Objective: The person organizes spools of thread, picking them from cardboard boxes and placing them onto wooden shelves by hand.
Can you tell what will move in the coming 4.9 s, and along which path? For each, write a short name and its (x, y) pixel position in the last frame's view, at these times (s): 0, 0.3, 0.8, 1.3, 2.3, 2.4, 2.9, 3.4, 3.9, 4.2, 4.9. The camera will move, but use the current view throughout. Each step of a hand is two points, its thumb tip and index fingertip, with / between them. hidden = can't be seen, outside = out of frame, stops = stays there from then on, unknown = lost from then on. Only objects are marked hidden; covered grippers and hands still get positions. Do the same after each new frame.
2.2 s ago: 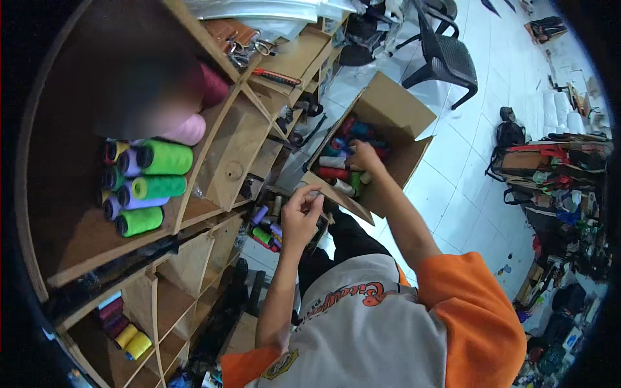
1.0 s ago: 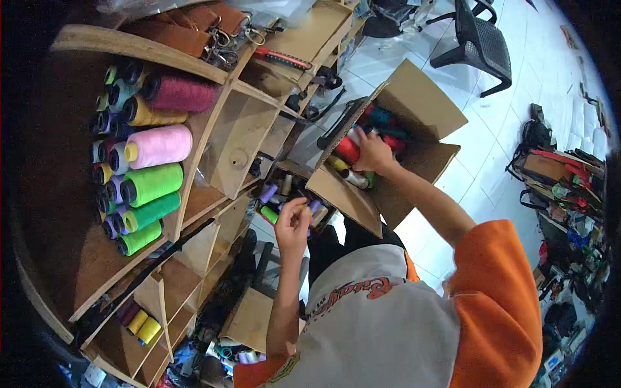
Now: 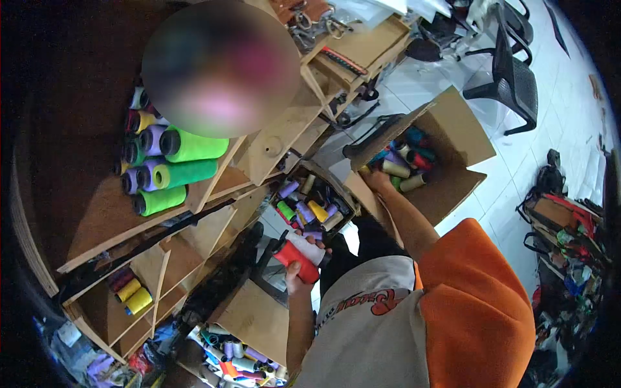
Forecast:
red thread spool: (296, 262) (289, 271) (276, 265) (234, 296) (192, 338) (191, 338) (194, 342) (195, 339) (184, 343) (187, 350) (197, 352)
light grey thread spool: (306, 247) (300, 259) (292, 250) (251, 281) (196, 322) (195, 322) (197, 325) (199, 322) (191, 328) (186, 333) (197, 333)
yellow thread spool: (366, 171) (365, 173) (375, 181) (209, 335) (185, 342) (185, 342) (188, 342) (189, 336) (175, 343) (139, 316) (121, 281)
white thread spool: (380, 190) (380, 191) (400, 194) (343, 227) (176, 303) (158, 304) (116, 233) (115, 233) (114, 227) stops
left hand: (297, 265)/(300, 234) (292, 273)/(293, 245) (265, 267)/(286, 229) (246, 284)/(246, 257) (195, 331)/(187, 307) (195, 330)/(187, 307) (198, 333)/(190, 312) (198, 330)/(191, 308) (186, 332)/(180, 316) (188, 335)/(181, 323) (201, 335)/(195, 325)
right hand: (361, 171)/(367, 165) (362, 176)/(374, 175) (388, 187)/(393, 182) (258, 305)/(263, 283) (180, 321)/(166, 300) (165, 318)/(147, 307) (106, 244)/(98, 233) (94, 246)/(91, 235) (194, 340)/(182, 323) (152, 313)/(148, 299) (132, 275)/(126, 270)

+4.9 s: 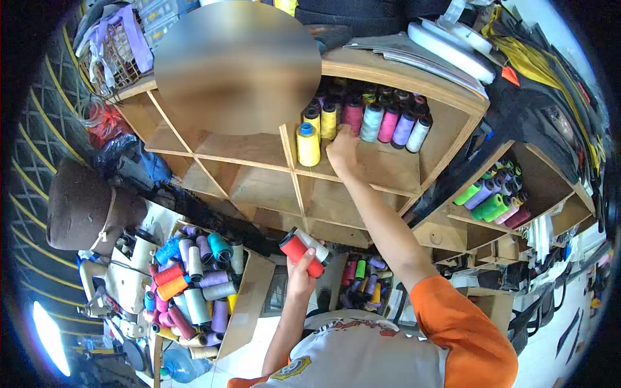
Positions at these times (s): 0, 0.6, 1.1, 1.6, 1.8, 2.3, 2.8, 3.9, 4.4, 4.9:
red thread spool: (301, 255) (319, 246) (319, 257) (316, 256) (315, 244) (368, 201) (361, 132) stops
light grey thread spool: (312, 244) (334, 229) (349, 129) stops
left hand: (314, 251)/(305, 236) (332, 245)/(325, 225) (334, 256)/(327, 232) (330, 254)/(323, 236) (325, 238)/(320, 224) (344, 225)/(338, 206) (338, 245)/(323, 223) (475, 290)/(473, 292) (480, 310)/(479, 309) (484, 307)/(483, 306)
right hand: (333, 137)/(340, 130) (340, 245)/(340, 233) (344, 139)/(354, 133) (343, 143)/(354, 135) (332, 223)/(332, 213) (380, 201)/(387, 187) (358, 128)/(370, 112) (490, 309)/(490, 308) (453, 316)/(458, 311) (456, 315)/(456, 312)

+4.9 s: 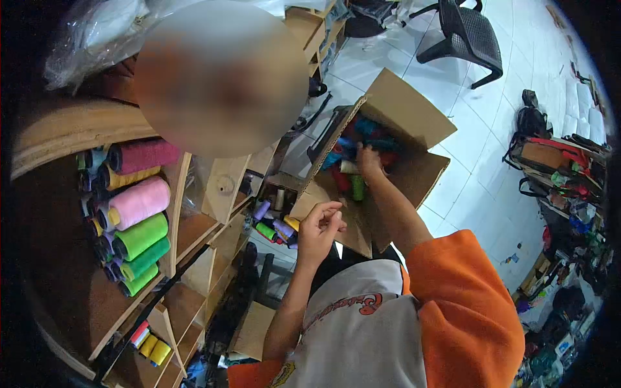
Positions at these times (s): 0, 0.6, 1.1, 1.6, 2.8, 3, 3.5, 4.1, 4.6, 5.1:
red thread spool: (386, 160) (344, 235) (297, 264) (274, 275) hidden hidden (223, 386) outside (219, 386) (200, 373)
cream thread spool: (369, 150) (327, 250) (287, 270) (275, 292) (278, 354) (266, 360) (197, 378) (133, 326) (136, 336) (135, 335)
large lavender thread spool: hidden hidden hidden hidden (243, 383) (237, 386) outside outside outside (211, 380)
slim cream thread spool: (350, 168) (350, 168) (350, 168) (348, 169) hidden hidden hidden hidden (227, 377) (223, 365)
left hand: (339, 214)/(339, 206) (296, 219)/(344, 204) (276, 268)/(293, 230) (259, 290)/(268, 258) (224, 337)/(238, 317) (235, 355)/(239, 328) (233, 385)/(217, 355) outside/(217, 368) (232, 387)/(213, 364) (216, 371)/(200, 354)
right hand: (362, 154)/(361, 146) (345, 272)/(328, 254) (353, 171)/(359, 156) (353, 180)/(357, 149) (264, 368)/(231, 371) (247, 377)/outside (202, 383)/(184, 385) (137, 337)/(119, 326) (138, 341)/(123, 336) (219, 372)/(215, 356)

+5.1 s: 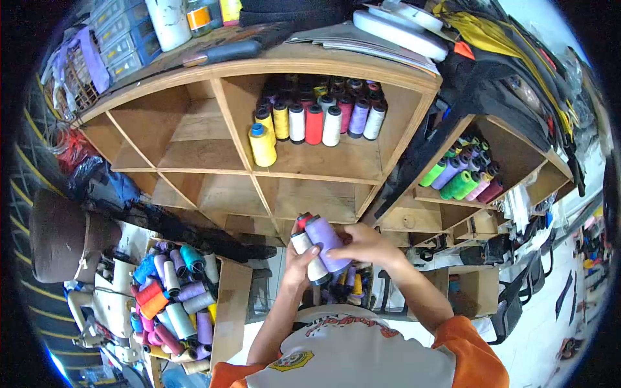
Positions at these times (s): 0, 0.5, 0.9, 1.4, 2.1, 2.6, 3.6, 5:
red thread spool: (305, 221) (311, 245) (302, 244) (336, 249) (370, 132) (370, 134) (369, 131) hidden
large lavender thread spool: (328, 243) (359, 129) (353, 127) (353, 127) (353, 127) (353, 127) (353, 127) hidden
slim cream thread spool: (310, 257) (303, 264) (297, 264) (319, 261) (318, 267) (320, 262) (379, 143) hidden
left hand: (317, 248)/(306, 221) (306, 251)/(305, 232) (299, 252)/(296, 232) (335, 259)/(322, 218) (332, 260)/(322, 228) (337, 258)/(319, 218) (361, 261)/(327, 210) (471, 282)/(473, 277)
right hand: (331, 254)/(333, 244) (352, 140)/(364, 133) (347, 137)/(364, 125) (334, 232)/(331, 219) (374, 117)/(371, 111) (366, 122)/(366, 114) (385, 122)/(386, 125) (445, 296)/(446, 295)

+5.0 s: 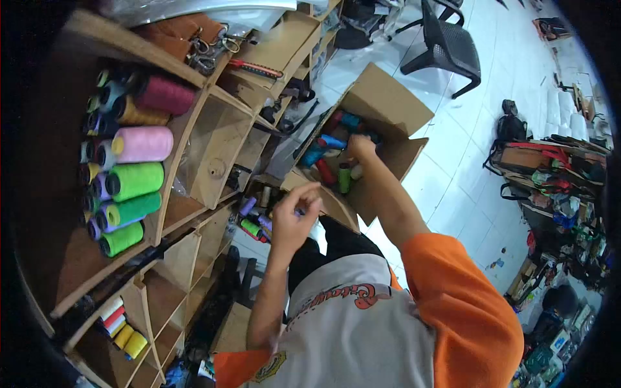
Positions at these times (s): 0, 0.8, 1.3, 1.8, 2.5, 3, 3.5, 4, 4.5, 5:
bright green thread spool: (344, 178) (344, 178) (343, 174) (324, 159) (275, 248) (284, 264) (266, 243) (240, 269) (216, 324) (203, 357)
beige thread spool: (356, 172) (355, 164) (354, 160) (318, 175) hidden hidden (253, 265) outside outside outside
large teal thread spool: (311, 156) (311, 156) (311, 156) (311, 156) (311, 156) (323, 150) (327, 148) (235, 306) (200, 368) (159, 377)
red thread spool: (325, 172) (325, 172) (325, 172) (325, 172) (325, 172) (330, 170) (336, 168) (267, 309) (226, 351) (208, 363)
left hand: (317, 200)/(315, 185) (298, 203)/(294, 193) (300, 199)/(297, 189) (307, 184)/(324, 167) (258, 259)/(268, 222) (273, 271)/(272, 230) (257, 252)/(255, 234) (242, 271)/(229, 251) (219, 325)/(220, 303) (209, 364)/(200, 338)
right hand: (348, 152)/(351, 144) (338, 181)/(344, 164) (342, 172)/(347, 155) (337, 171)/(346, 151) (328, 143)/(347, 136) (309, 153)/(325, 144) (327, 146)/(338, 139) (272, 273)/(259, 238) (209, 361)/(196, 335) (164, 379)/(141, 356)

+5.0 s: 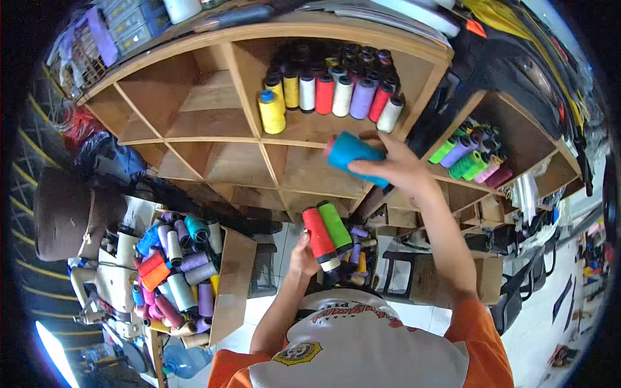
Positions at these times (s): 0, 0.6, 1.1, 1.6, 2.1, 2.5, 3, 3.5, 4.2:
bright green thread spool: (335, 226) (290, 226) (296, 219) (295, 209) (300, 217) (299, 222) (298, 217) (336, 152) (336, 105)
beige thread spool: (330, 263) (293, 263) (300, 256) (301, 253) (294, 240) (294, 245) (292, 239) (296, 209) (298, 229)
large teal thread spool: (357, 159) (292, 102) stops
red thread spool: (318, 234) (276, 238) (282, 229) (282, 225) (313, 164) (320, 104) stops
left hand: (306, 233)/(324, 217) (264, 243)/(278, 223) (270, 234)/(281, 215) (278, 230)/(282, 211) (294, 227)/(289, 204) (294, 232)/(287, 209) (296, 229)/(283, 205) (315, 206)/(293, 173) (312, 225)/(296, 200)
right hand: (353, 168)/(363, 138) (287, 103)/(287, 82) (287, 103)/(291, 84) (284, 238)/(296, 210) (328, 172)/(316, 166) (315, 117)/(328, 103) (315, 128)/(326, 119) (333, 168)/(344, 158) (332, 122)/(349, 108)

